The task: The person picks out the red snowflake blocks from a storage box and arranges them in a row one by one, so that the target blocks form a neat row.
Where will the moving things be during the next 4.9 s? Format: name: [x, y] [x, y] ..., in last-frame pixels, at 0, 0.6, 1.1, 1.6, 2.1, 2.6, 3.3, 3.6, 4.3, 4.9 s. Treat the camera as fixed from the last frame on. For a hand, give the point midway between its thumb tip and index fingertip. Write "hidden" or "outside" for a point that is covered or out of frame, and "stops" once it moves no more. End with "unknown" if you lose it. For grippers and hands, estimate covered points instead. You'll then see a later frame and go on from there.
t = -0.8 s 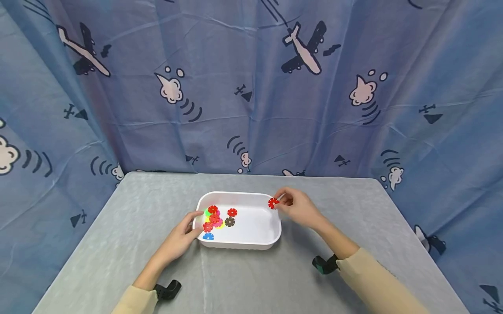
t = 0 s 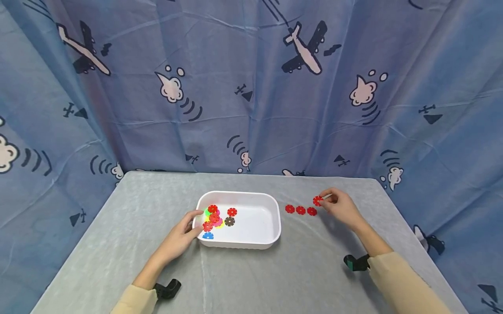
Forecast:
red snowflake block: [317, 201] [322, 211] stops
right hand: [327, 199] [331, 209] [332, 206] [312, 196] [279, 197] [253, 204] [242, 209] [242, 210] [242, 214] [242, 215]

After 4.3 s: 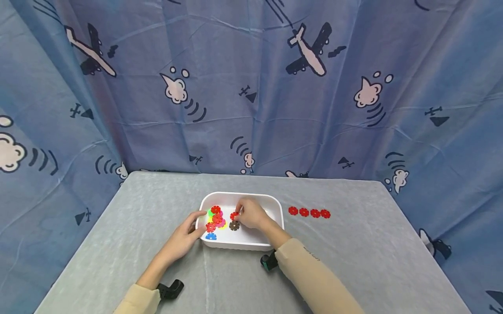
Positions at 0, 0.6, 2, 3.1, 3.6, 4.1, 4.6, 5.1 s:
red snowflake block: [234, 216] [234, 216] [251, 211] [326, 207] [337, 212] stops
right hand: [245, 215] [244, 216] [261, 210] [337, 205] [346, 210] [347, 212] [339, 204] [312, 201]

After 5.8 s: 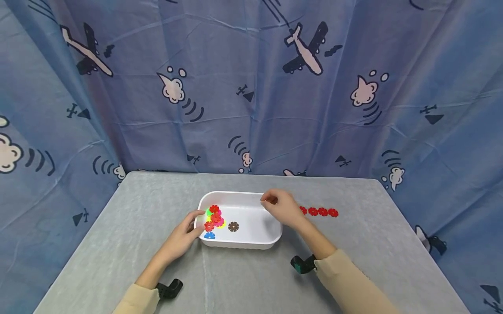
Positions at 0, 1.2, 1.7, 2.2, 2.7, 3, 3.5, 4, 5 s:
red snowflake block: [216, 217] [216, 217] [215, 218] [217, 218] [216, 217] [216, 213] [222, 214] [246, 213] [311, 207]
right hand: [270, 202] [228, 210] [225, 216] [225, 217] [227, 216] [225, 215] [233, 213] [256, 211] [321, 205]

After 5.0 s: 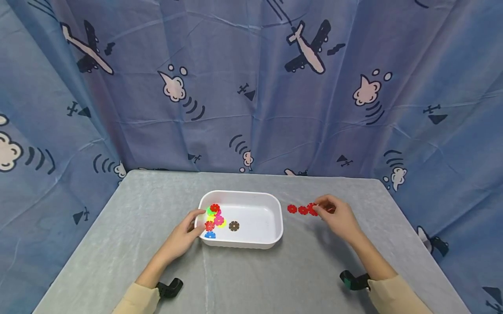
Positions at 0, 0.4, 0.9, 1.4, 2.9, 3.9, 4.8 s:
red snowflake block: [312, 208] [334, 203] [345, 208] [345, 212] stops
right hand: [322, 205] [344, 199] [355, 203] [354, 209] [298, 198] [234, 209] [219, 222]

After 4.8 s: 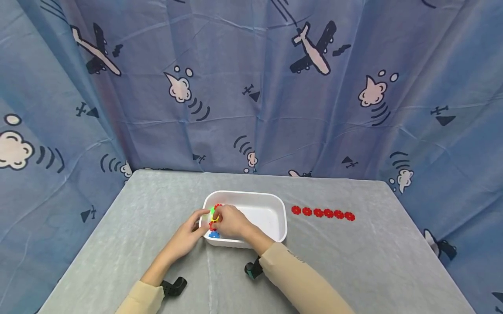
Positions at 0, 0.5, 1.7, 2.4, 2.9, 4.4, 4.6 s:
red snowflake block: [213, 226] [213, 226] [224, 221] [260, 215] [289, 215] [361, 214] [361, 216]
right hand: [223, 222] [223, 225] [235, 219] [270, 214] [300, 214] [371, 211] [372, 213]

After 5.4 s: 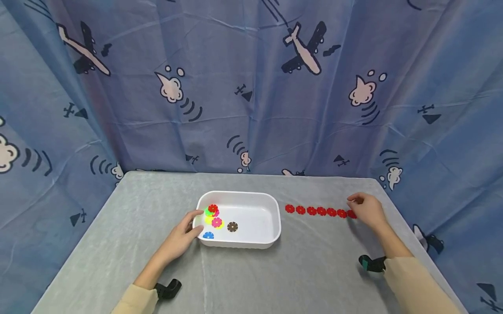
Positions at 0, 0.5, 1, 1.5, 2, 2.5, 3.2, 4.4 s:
right hand: [355, 201] [326, 191] [288, 193] [258, 197] [235, 200] [226, 203] [223, 209] [223, 213]

